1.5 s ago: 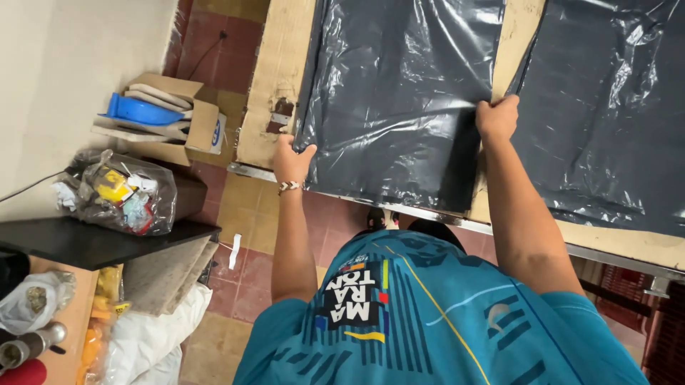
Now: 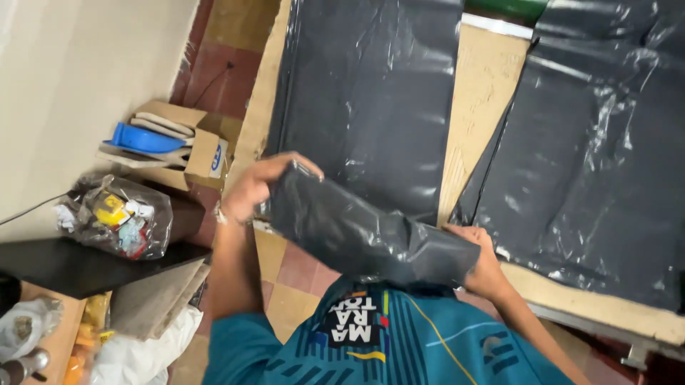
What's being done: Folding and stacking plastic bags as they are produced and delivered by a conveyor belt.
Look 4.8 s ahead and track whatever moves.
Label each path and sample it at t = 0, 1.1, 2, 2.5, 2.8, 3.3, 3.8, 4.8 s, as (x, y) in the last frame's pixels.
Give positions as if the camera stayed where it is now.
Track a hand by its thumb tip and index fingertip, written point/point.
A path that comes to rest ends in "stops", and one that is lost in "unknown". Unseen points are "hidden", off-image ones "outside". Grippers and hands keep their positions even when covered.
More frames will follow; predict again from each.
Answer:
bunch of black plastic bags: (369, 150) (379, 103) (371, 109) (378, 151) (367, 162) (355, 174) (364, 173) (333, 162)
bunch of black plastic bags: (589, 160) (589, 160) (589, 160) (589, 160) (589, 160) (589, 160) (589, 160) (569, 168)
left hand: (270, 184)/(304, 173) (287, 167)/(280, 167) (402, 128)/(399, 97) (275, 74)/(309, 84) (308, 186)/(299, 164) (332, 226)/(325, 224) (322, 145)/(315, 141) (546, 207)/(556, 210)
right hand: (451, 260)/(455, 223) (442, 172)/(449, 170) (444, 41)/(460, 16) (438, 182)/(435, 184) (392, 226)/(392, 187) (324, 239)/(325, 218) (426, 234)/(424, 226) (510, 284)/(514, 291)

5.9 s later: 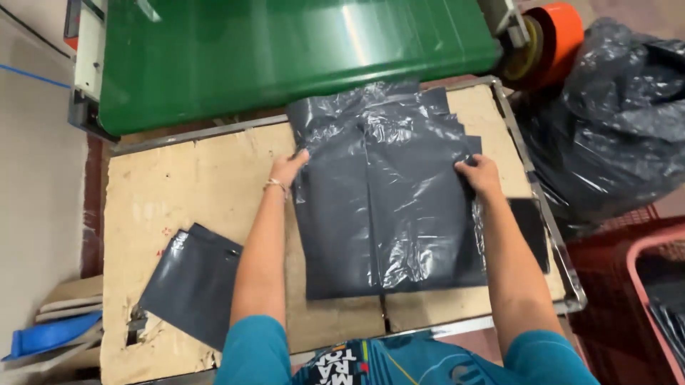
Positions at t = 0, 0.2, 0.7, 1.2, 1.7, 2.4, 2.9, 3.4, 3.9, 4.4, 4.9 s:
bunch of black plastic bags: (387, 192) (386, 199) (390, 199) (389, 201) (395, 197) (405, 245) (402, 237) (406, 239) (408, 253) (402, 238) (406, 237)
left hand: (307, 147)/(297, 147) (311, 153)/(303, 142) (352, 131)/(344, 111) (344, 128)/(337, 113) (382, 169)/(389, 164) (281, 213)/(299, 203) (311, 289)/(320, 273) (331, 315)/(320, 308) (373, 345)/(365, 337) (339, 314)/(338, 312) (351, 314)/(346, 317)
right hand: (455, 161)/(465, 160) (445, 146)/(463, 142) (418, 111)/(430, 109) (434, 112)/(460, 100) (436, 129)/(451, 118) (483, 252)/(474, 244) (475, 277)/(470, 256) (475, 306)/(465, 295) (377, 342)/(379, 312) (364, 304)/(364, 279) (367, 325)/(370, 295)

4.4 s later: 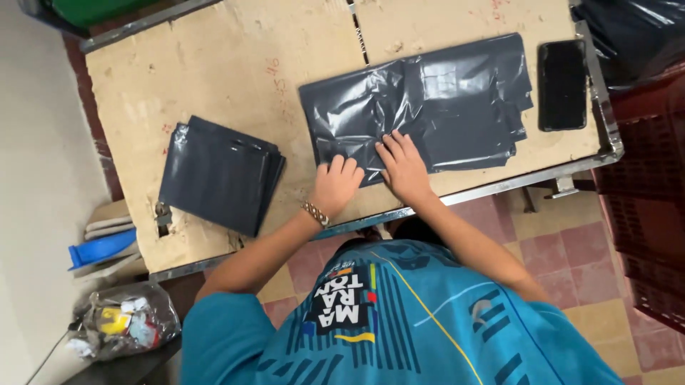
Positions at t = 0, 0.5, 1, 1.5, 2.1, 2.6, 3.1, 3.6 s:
bunch of black plastic bags: (219, 175) (219, 175) (219, 175) (219, 175) (219, 175) (219, 175) (234, 162) (246, 192)
bunch of black plastic bags: (417, 109) (419, 112) (438, 117) (438, 112) (436, 115) (301, 124) (216, 158) (228, 188)
left hand: (354, 181)/(352, 176) (366, 179)/(362, 183) (379, 86)/(386, 124) (409, 94)/(399, 83) (416, 75)/(404, 53) (233, 140)/(214, 126) (188, 133)/(171, 126) (231, 153)/(214, 139)
right hand: (379, 169)/(377, 143) (384, 189)/(384, 156) (454, 170)/(445, 176) (494, 73)/(509, 52) (477, 124)/(475, 121) (355, 154)/(371, 151) (237, 194)/(247, 181) (245, 181)/(252, 134)

